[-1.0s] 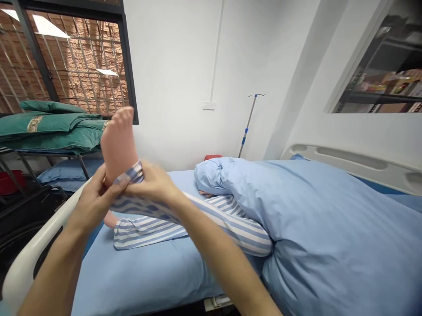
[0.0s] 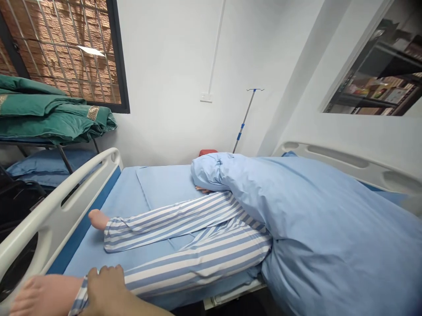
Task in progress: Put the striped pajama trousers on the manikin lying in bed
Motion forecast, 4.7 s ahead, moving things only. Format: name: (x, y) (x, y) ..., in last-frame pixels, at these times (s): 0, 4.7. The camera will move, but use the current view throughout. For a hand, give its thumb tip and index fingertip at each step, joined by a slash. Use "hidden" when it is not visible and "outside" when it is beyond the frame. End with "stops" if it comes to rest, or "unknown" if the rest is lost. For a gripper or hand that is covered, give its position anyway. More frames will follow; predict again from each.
blue and white striped pajama trousers: (194, 246) (185, 243)
nursing manikin: (49, 296) (78, 264)
right hand: outside/(90, 281) (122, 276)/(127, 249)

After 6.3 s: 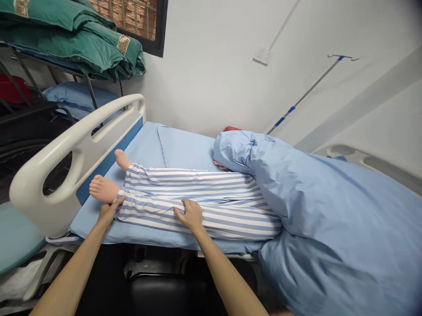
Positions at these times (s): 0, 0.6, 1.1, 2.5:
blue and white striped pajama trousers: (196, 204) (192, 200) (191, 200) (185, 200)

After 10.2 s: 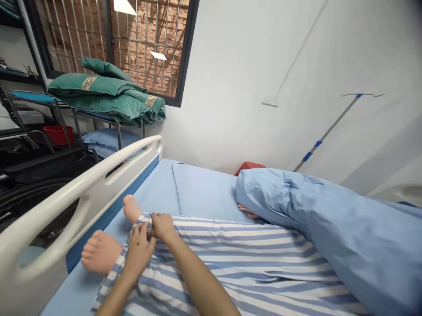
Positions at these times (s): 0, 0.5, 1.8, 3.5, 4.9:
blue and white striped pajama trousers: (224, 263) (229, 251) (226, 257) (265, 221) (257, 220)
nursing manikin: (132, 209) (132, 209) (134, 208) (164, 221) (144, 191)
left hand: (152, 234)/(151, 222) (159, 228)/(155, 221) (152, 220)/(136, 216) (196, 228)/(194, 221) (177, 212)/(179, 201)
right hand: (151, 232)/(155, 218) (168, 238)/(171, 218) (160, 231)/(162, 218) (250, 220)/(246, 218) (237, 225)/(232, 224)

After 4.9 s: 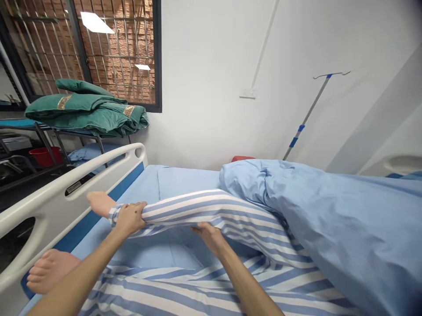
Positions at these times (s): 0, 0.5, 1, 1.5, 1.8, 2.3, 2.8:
blue and white striped pajama trousers: (231, 215) (247, 204) (226, 228) (225, 225) (239, 212) (248, 206) (209, 229)
nursing manikin: (102, 204) (139, 233) (90, 194) (91, 188) (111, 207) (133, 229) (95, 201)
left hand: (142, 219)/(146, 208) (179, 234)/(177, 223) (131, 214)/(139, 204) (130, 212)/(138, 202) (153, 217)/(155, 206) (174, 230)/(173, 217) (131, 221)/(138, 210)
right hand: (199, 224)/(195, 223) (222, 214)/(221, 203) (193, 232)/(189, 232) (191, 231)/(187, 229) (212, 214)/(208, 205) (224, 211)/(223, 197) (192, 240)/(187, 241)

